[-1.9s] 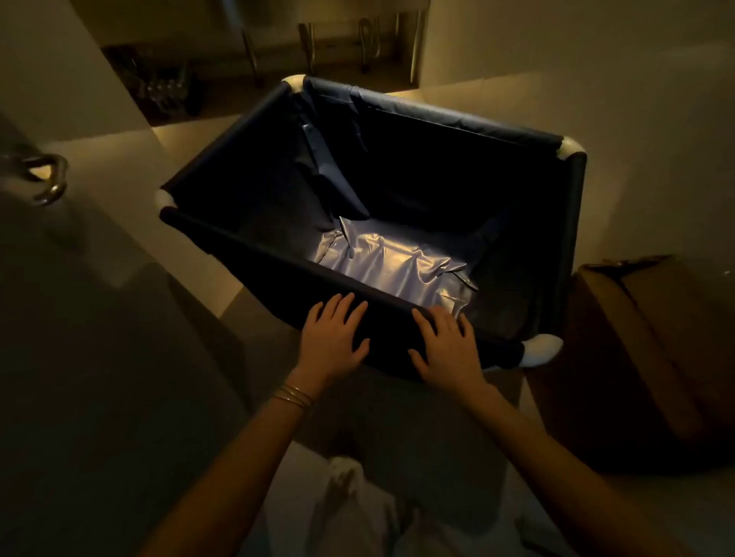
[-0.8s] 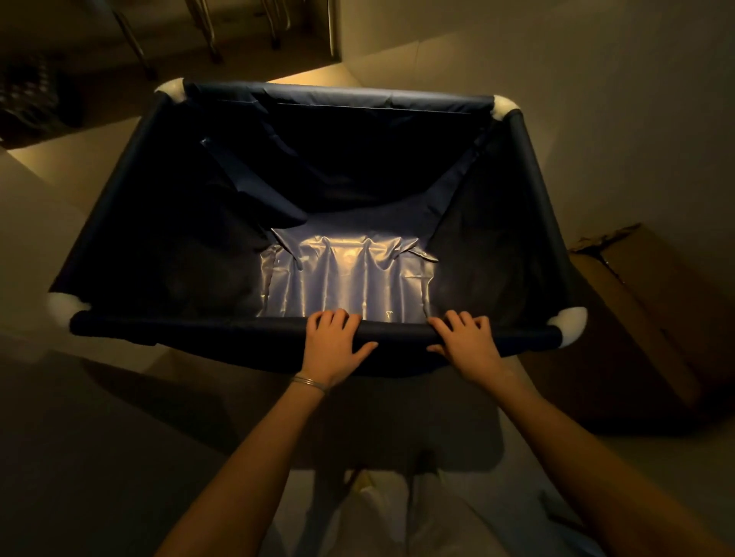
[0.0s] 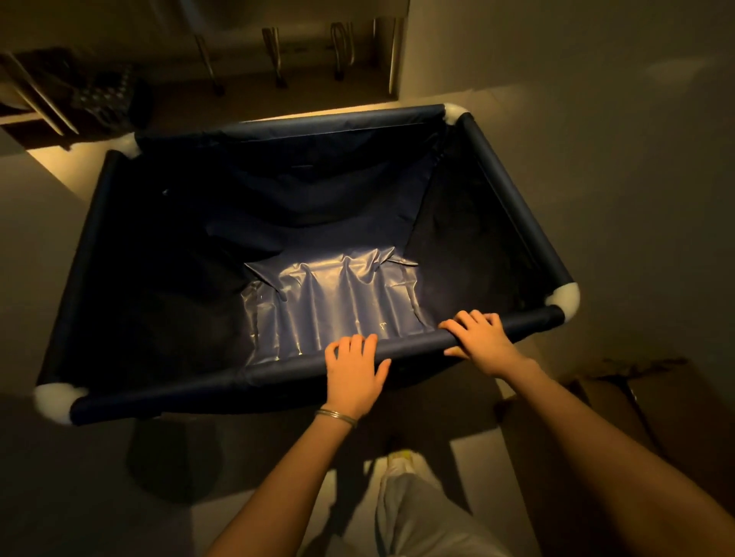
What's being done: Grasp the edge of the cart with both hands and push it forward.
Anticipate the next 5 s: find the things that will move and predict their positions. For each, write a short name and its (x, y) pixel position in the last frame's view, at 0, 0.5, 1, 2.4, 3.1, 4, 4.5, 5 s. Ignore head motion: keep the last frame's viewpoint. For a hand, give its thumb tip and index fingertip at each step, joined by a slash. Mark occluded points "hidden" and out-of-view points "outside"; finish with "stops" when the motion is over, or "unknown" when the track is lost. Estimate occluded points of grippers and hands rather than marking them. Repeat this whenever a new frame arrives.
navy fabric laundry cart: (308, 258) (331, 206) (310, 178) (363, 78) (337, 35) (337, 94) (326, 175) (361, 277)
left hand: (385, 364)/(371, 345) (364, 326)/(353, 303) (298, 344)/(284, 322) (399, 213)/(385, 211) (326, 139)/(317, 139) (350, 209)/(334, 208) (399, 296)/(384, 281) (506, 399)/(482, 378)
right hand: (443, 348)/(443, 324) (414, 295)/(413, 273) (335, 312)/(333, 290) (435, 185)/(424, 175) (351, 148)/(364, 147) (379, 210)/(388, 207) (430, 264)/(439, 258) (524, 358)/(525, 335)

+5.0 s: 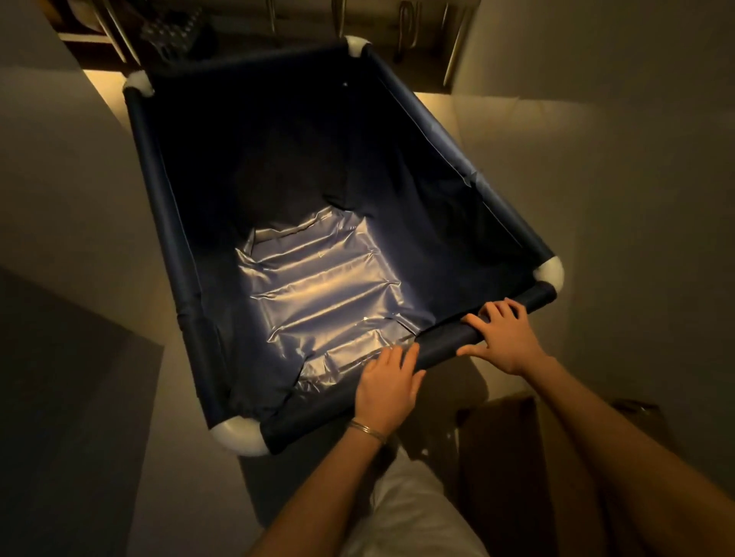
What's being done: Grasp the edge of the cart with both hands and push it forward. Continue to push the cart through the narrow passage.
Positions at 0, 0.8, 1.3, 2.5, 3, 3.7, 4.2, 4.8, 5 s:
navy fabric laundry cart: (312, 224) (372, 218) (396, 151) (366, 16) outside outside outside outside outside
left hand: (422, 371)/(410, 351) (405, 379)/(393, 356) (403, 277)/(381, 269) (396, 108)/(376, 111) (375, 62)/(359, 71) (346, 25)/(332, 32) (371, 21)/(356, 35) (447, 40)/(430, 53) (460, 44)/(442, 56)
right hand: (452, 340)/(469, 325) (441, 370)/(459, 358) (424, 277)/(441, 272) (410, 102)/(417, 106) (387, 53)/(398, 67) (361, 9)/(360, 21) outside/(373, 18) (449, 26)/(440, 41) (463, 30)/(453, 44)

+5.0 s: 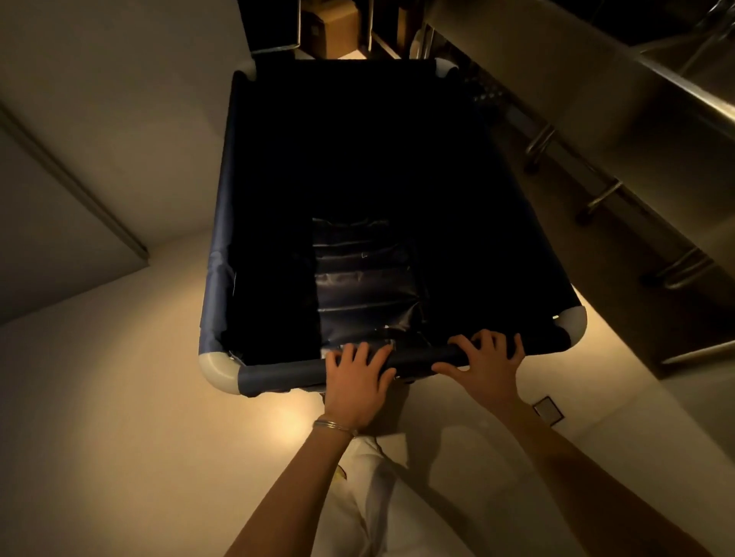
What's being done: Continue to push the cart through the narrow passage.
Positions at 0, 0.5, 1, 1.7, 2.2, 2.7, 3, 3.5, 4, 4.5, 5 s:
navy fabric laundry cart: (367, 221) (387, 203) (410, 149) (443, 77) (424, 43) (390, 8) (379, 8) (409, 24) (445, 52) (433, 40) (397, 6)
left hand: (392, 365)/(383, 346) (382, 345)/(373, 325) (389, 258)/(368, 247) (414, 163)/(392, 168) (426, 121)/(406, 129) (419, 82)/(403, 90) (419, 79)/(405, 87) (439, 108)/(425, 108) (479, 133)/(461, 143) (464, 118)/(446, 127) (424, 75)/(406, 86)
right hand: (433, 355)/(452, 351) (417, 341)/(442, 342) (410, 257)/(431, 275) (439, 158)/(446, 184) (448, 111)/(453, 131) (437, 64)/(439, 83) (437, 54)/(438, 73) (461, 80)/(462, 99) (495, 122)/(492, 138) (481, 102)/(475, 120) (446, 54)/(434, 75)

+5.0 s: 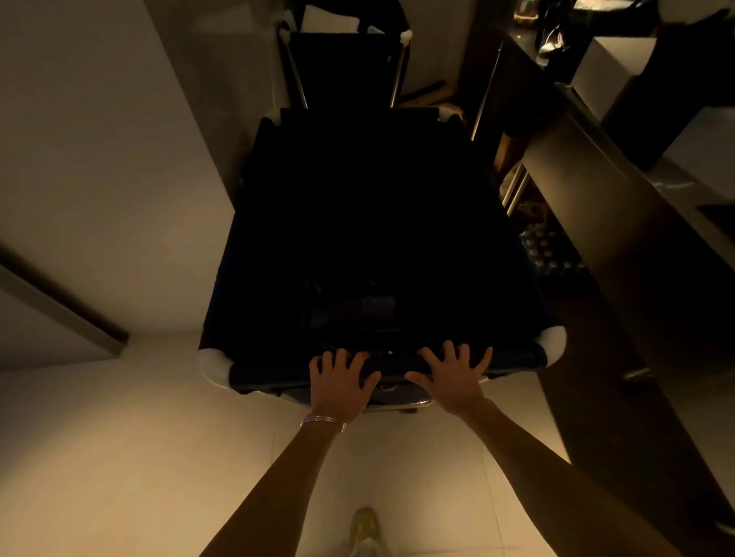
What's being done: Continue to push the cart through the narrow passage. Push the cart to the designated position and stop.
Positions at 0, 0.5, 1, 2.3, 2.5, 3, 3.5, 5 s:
navy fabric laundry cart: (373, 243) (359, 182) (361, 136) (347, 71) (350, 71) (348, 71) (343, 73) (362, 69)
left hand: (377, 371)/(360, 356) (373, 291)/(359, 283) (363, 229)/(350, 233) (348, 139)/(340, 146) (348, 131)/(338, 147) (344, 130)/(330, 142) (341, 138)/(330, 138) (385, 149)/(376, 130)
right hand: (412, 367)/(420, 344) (395, 276)/(409, 283) (385, 211)/(396, 225) (364, 133)/(375, 140) (369, 155)/(378, 148) (364, 159)/(371, 148) (361, 154)/(369, 145) (407, 137)/(406, 134)

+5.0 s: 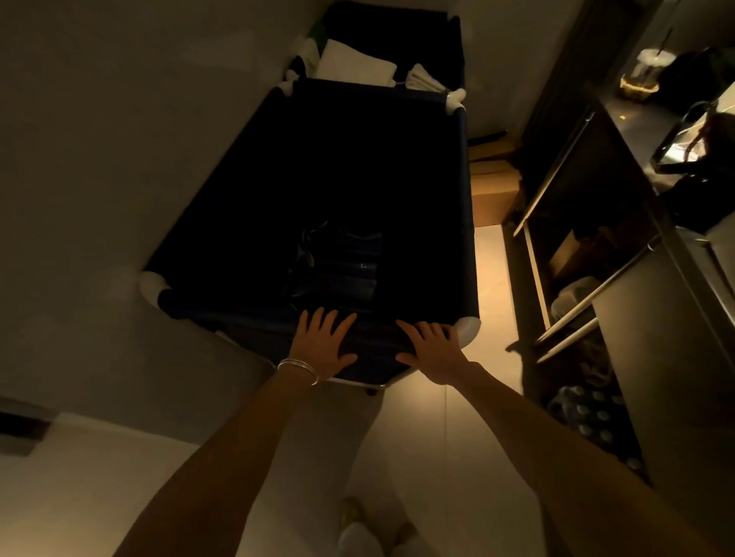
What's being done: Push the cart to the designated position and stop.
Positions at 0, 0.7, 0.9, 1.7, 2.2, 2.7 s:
left hand: (356, 352)/(351, 310) (360, 338)/(353, 327) (361, 338)/(351, 328) (362, 336)/(351, 326) (362, 336)/(356, 316) (356, 272)/(348, 234)
right hand: (395, 348)/(401, 321) (390, 341)/(400, 317) (391, 340)/(400, 317) (388, 339)/(402, 329) (391, 341)/(404, 322) (400, 285)/(411, 245)

